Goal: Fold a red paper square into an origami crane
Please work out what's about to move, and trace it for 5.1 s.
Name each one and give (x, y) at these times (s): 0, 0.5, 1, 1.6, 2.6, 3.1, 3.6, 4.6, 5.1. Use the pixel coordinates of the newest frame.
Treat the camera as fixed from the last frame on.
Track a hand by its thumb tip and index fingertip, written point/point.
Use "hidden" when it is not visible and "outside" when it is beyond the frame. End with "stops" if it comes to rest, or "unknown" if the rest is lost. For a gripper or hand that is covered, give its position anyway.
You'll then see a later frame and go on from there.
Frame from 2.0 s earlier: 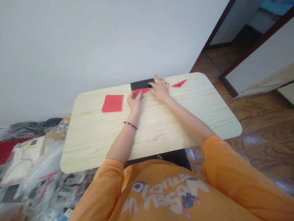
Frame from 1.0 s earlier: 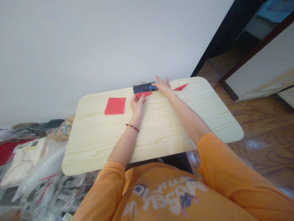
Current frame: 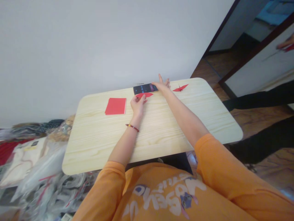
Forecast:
partly folded red origami paper: (144, 95) (147, 97) (147, 96) (147, 98) (148, 96) (148, 95) (149, 93) (149, 96) (152, 94)
left hand: (146, 94)/(143, 95) (150, 96)/(147, 96) (152, 98)/(150, 96) (152, 99)/(150, 98) (153, 100)/(151, 96) (152, 100)/(149, 95) (152, 99)/(149, 95) (152, 100)/(148, 97) (153, 98)/(150, 95)
right hand: (152, 83)/(156, 73) (151, 94)/(148, 92) (151, 97)/(152, 96) (153, 98)/(151, 99) (152, 98)/(151, 99) (152, 98)/(150, 99) (151, 98)/(151, 98) (150, 99)/(149, 98) (152, 97)/(153, 96)

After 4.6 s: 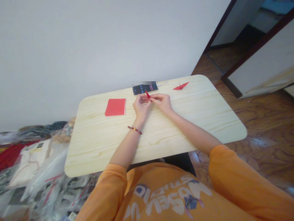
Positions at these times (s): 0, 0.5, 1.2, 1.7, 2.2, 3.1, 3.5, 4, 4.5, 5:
partly folded red origami paper: (148, 96) (152, 93) (153, 94) (152, 95) (151, 99) (149, 97) (147, 96) (150, 100) (153, 99) (151, 98)
left hand: (152, 99)/(148, 97) (153, 97)/(150, 95) (151, 96)/(151, 97) (152, 97)/(146, 95) (153, 97)/(150, 97) (151, 96)/(148, 96) (147, 94)/(144, 95) (152, 97)/(149, 97) (157, 101)/(151, 96) (154, 100)/(149, 96)
right hand: (150, 99)/(149, 98) (151, 97)/(153, 96) (151, 97)/(154, 94) (151, 97)/(154, 93) (150, 100)/(154, 93) (149, 102)/(152, 99) (147, 102)/(152, 102) (151, 97)/(152, 95) (153, 96)/(153, 92) (151, 97)/(150, 93)

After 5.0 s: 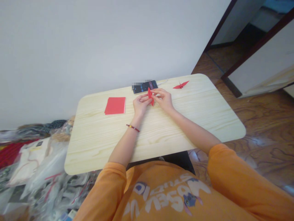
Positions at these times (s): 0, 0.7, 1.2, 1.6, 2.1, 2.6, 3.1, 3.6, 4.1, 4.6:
left hand: (154, 98)/(149, 95) (155, 99)/(150, 95) (155, 98)/(150, 95) (155, 97)/(150, 95) (150, 95)/(147, 93) (148, 93)/(146, 91) (145, 92)/(144, 90) (150, 94)/(147, 92) (151, 95)/(148, 95) (151, 96)/(149, 98)
right hand: (151, 96)/(150, 92) (152, 95)/(154, 93) (152, 96)/(152, 97) (153, 96)/(151, 98) (151, 97)/(147, 99) (150, 98)/(145, 97) (151, 95)/(148, 93) (148, 99)/(151, 101) (148, 101)/(151, 102) (148, 102)/(152, 103)

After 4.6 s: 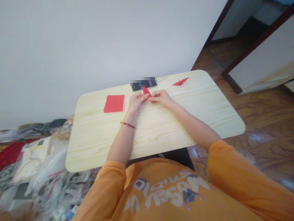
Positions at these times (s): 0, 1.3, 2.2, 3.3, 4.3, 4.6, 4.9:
right hand: (147, 99)/(151, 100) (149, 99)/(152, 100) (150, 94)/(154, 93) (150, 94)/(148, 91) (151, 94)/(150, 92) stops

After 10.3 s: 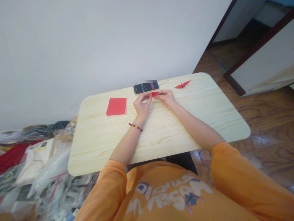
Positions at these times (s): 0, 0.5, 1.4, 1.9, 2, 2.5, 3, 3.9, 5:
partly folded red origami paper: (154, 94) (153, 94) (149, 94) (148, 97) (148, 97) (150, 93) stops
left hand: (152, 96)/(151, 95) (153, 96)/(151, 95) (153, 95)/(150, 94) (150, 92)/(148, 95) (148, 91)/(148, 95) (152, 95)/(149, 92) (151, 95)/(151, 92) (149, 91)/(151, 91) (151, 95)/(149, 93)

